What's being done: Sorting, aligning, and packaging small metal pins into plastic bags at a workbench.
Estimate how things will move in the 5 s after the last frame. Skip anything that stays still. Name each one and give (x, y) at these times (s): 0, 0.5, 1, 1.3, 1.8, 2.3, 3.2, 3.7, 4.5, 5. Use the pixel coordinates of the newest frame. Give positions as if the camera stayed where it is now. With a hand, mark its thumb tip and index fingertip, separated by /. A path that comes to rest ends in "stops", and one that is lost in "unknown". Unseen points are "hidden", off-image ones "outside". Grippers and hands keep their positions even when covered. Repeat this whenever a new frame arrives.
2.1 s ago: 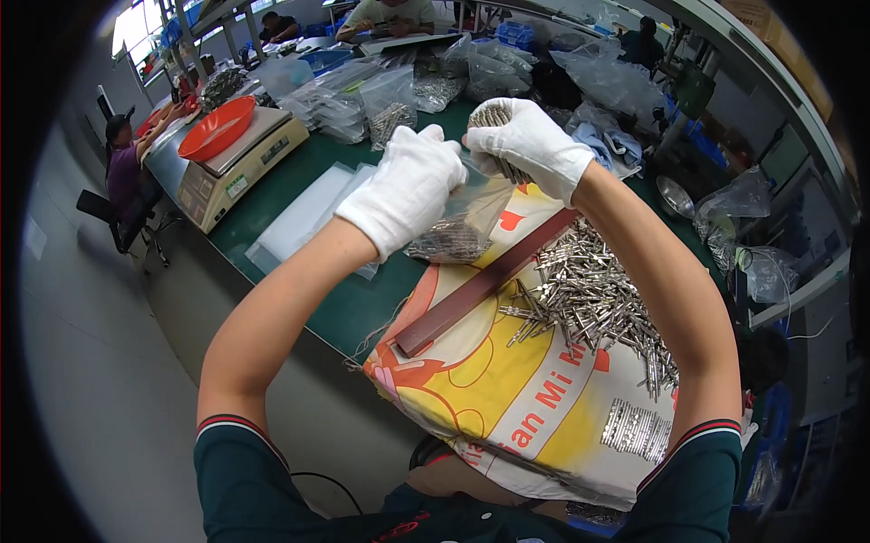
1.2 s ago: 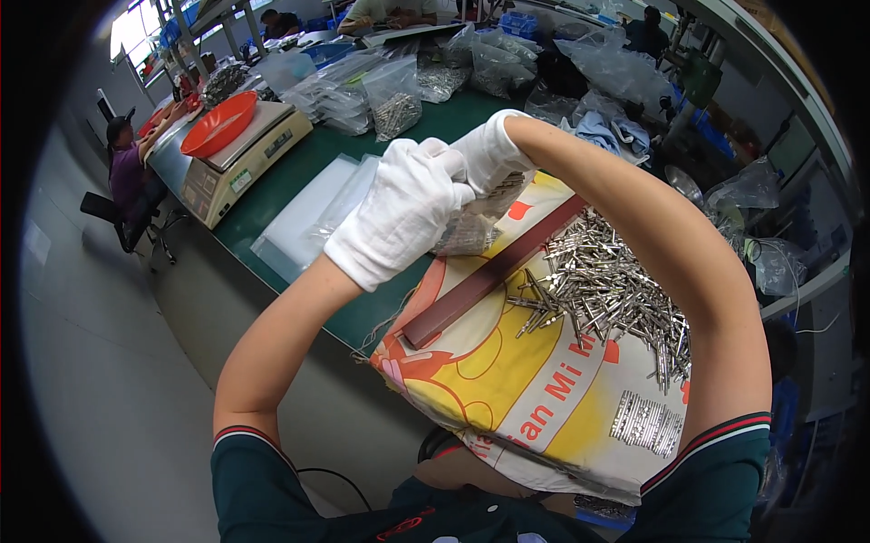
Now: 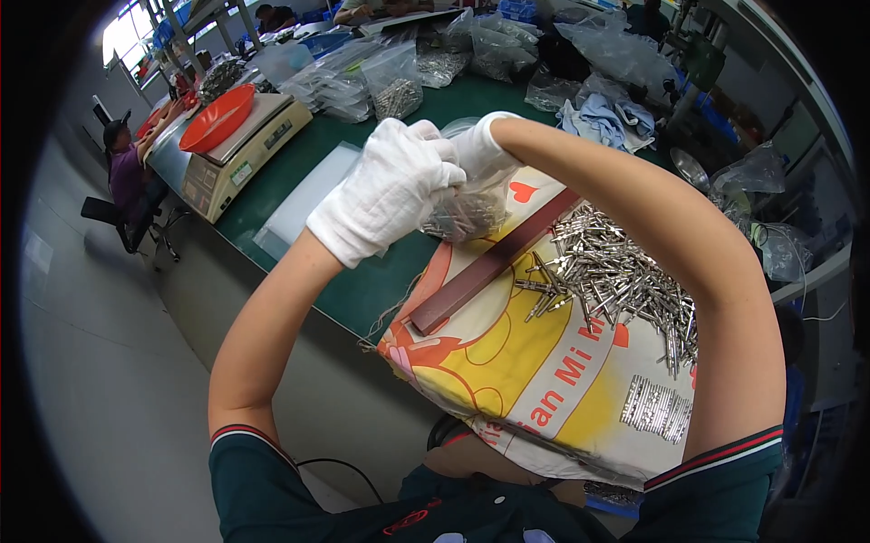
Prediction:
clear zip bag of pins: (469, 197) (467, 172) (472, 169) (474, 177) (491, 185) (481, 175) stops
bundle of metal pins: (658, 409) (658, 409) (658, 409) (658, 409) (658, 409) (658, 409) (619, 399) (625, 394) (621, 393) (617, 391)
left hand: (440, 194)/(453, 182) (416, 155)/(418, 149) (422, 150)/(423, 143) (427, 152)/(429, 148) (435, 166)/(456, 131) (531, 395)/(556, 379) (574, 371)/(574, 364) (581, 373)/(580, 368) (583, 369)/(580, 361) (586, 365)/(578, 357)
right hand: (450, 189)/(442, 183) (526, 147)/(518, 144) (527, 146)/(527, 138) (528, 153)/(531, 146) (565, 167)/(554, 144) (676, 438)/(704, 395) (604, 438)/(610, 376) (676, 408)/(675, 400) (669, 409)/(661, 392) (652, 412)/(643, 395)

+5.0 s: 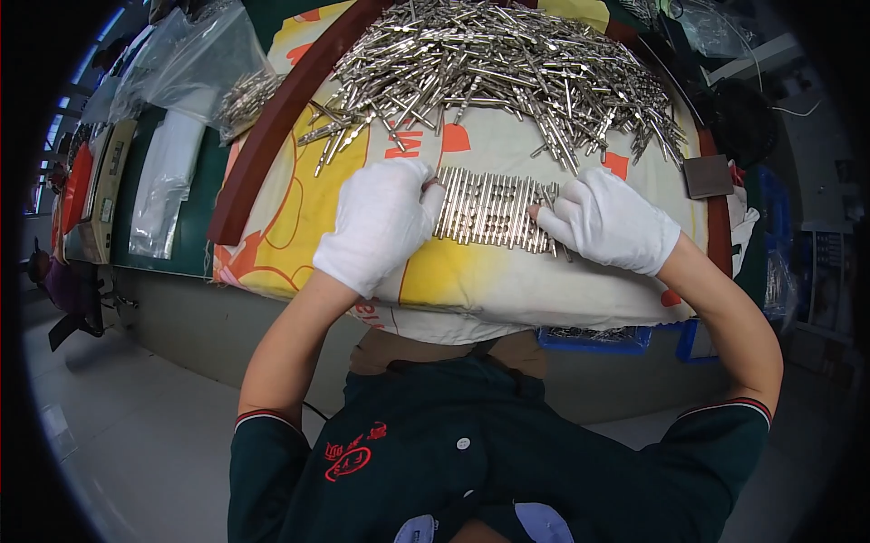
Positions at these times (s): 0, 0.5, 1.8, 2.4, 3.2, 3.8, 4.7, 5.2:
bundle of metal pins: (495, 210) (467, 176) (492, 191) (404, 148) (465, 176) (469, 168) (468, 169) (473, 178)
left hand: (429, 189)/(420, 184) (465, 204)/(432, 193) (455, 184)/(447, 179) (397, 179)/(393, 171) (489, 197)/(497, 180) (487, 193)/(497, 171) (494, 193)/(493, 176) (485, 198)/(492, 187)
right hand: (567, 227)/(542, 206) (487, 195)/(489, 191) (503, 185)/(525, 184) (531, 133)/(542, 146) (479, 197)/(471, 133) (476, 189)/(476, 118) (472, 198)/(473, 131) (481, 192)/(482, 130)

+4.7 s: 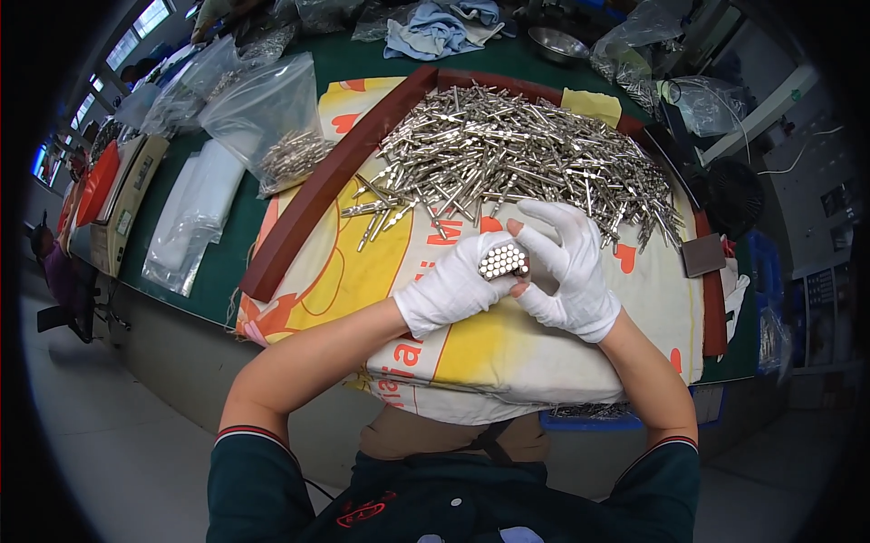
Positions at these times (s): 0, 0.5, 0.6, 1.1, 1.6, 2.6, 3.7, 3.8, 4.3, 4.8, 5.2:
bundle of metal pins: (502, 262) (504, 270) (502, 271) (487, 260) (504, 261) (491, 266) (507, 262) (504, 267) (483, 268) (486, 267) (491, 265)
brown square block: (703, 255) (703, 255) (703, 255) (703, 255) (706, 257) (523, 258) (553, 217) (580, 202) (724, 245) (705, 247) (703, 253)
left hand: (522, 285)/(521, 269) (511, 289)/(519, 279) (510, 288)/(518, 279) (512, 284)/(512, 266) (518, 286)/(519, 270) (526, 283)/(540, 258) (514, 293)/(525, 278) (512, 295)/(520, 283) (496, 294)/(504, 281) (503, 294)/(506, 281) (507, 294)/(510, 281)
right hand: (505, 289)/(513, 229) (513, 284)/(520, 228) (512, 284)/(519, 228) (687, 237)/(706, 212) (692, 271)/(722, 238) (541, 275)/(534, 207) (558, 270)/(543, 203) (588, 227)/(592, 167) (713, 252)/(741, 235) (688, 261)/(727, 229) (695, 233)/(728, 203)

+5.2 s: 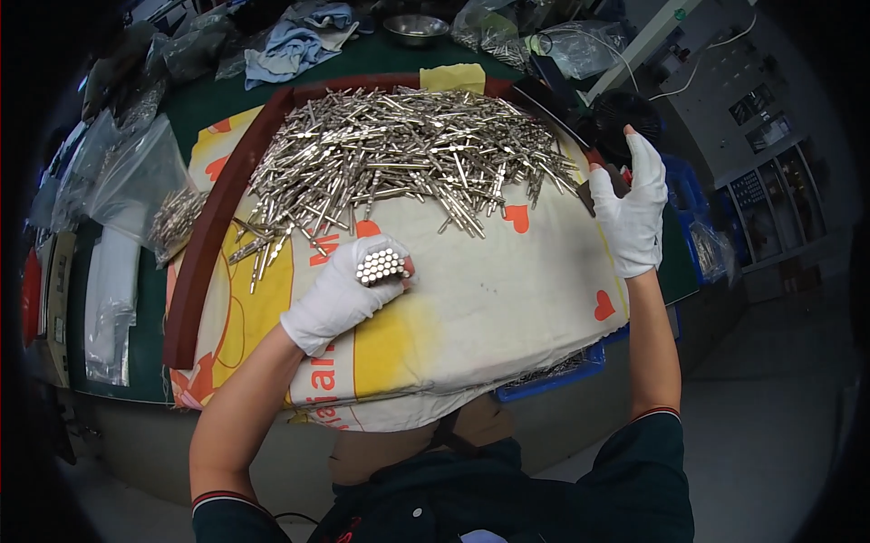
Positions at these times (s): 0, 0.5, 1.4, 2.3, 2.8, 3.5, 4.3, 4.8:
bundle of metal pins: (381, 266) (390, 264) (407, 259) (398, 280) (391, 252) (373, 234) stops
left hand: (404, 289)/(403, 275) (404, 294)/(414, 243) (416, 305)/(402, 207) (405, 295)/(406, 237) (418, 293)/(415, 284) (393, 255)/(403, 256) (391, 254)/(398, 253) (389, 257)/(397, 251)
right hand: (589, 172)/(618, 133) (359, 300)/(378, 229) (368, 268)/(377, 255) (370, 291)/(385, 275) (362, 254)/(375, 219) (372, 223)/(375, 261) (375, 222)/(370, 253) (373, 226)/(373, 248)

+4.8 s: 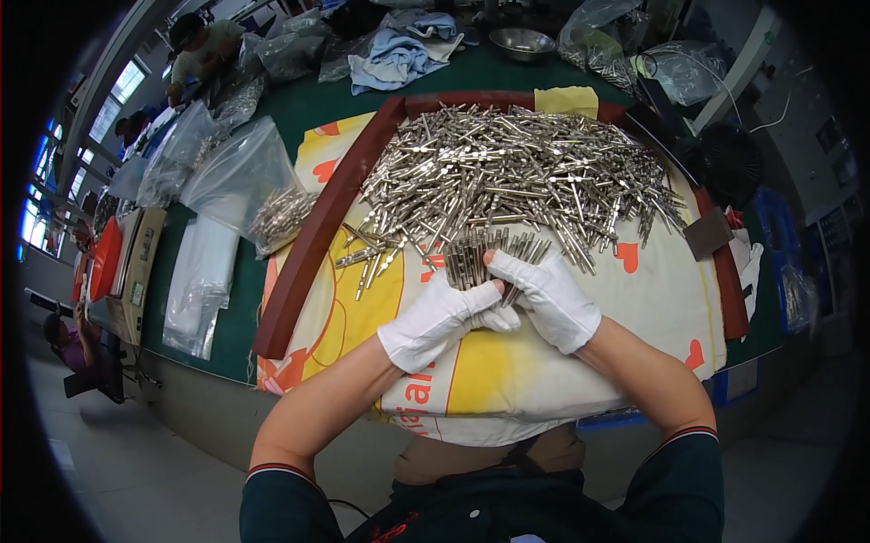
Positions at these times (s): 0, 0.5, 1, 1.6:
left hand: (497, 284)/(504, 277) (498, 296)/(506, 288) (498, 289)/(508, 278) (501, 301)/(512, 282)
right hand: (485, 253)/(482, 274) (472, 266)/(469, 271) (482, 258)/(476, 271) (478, 261)/(473, 268)

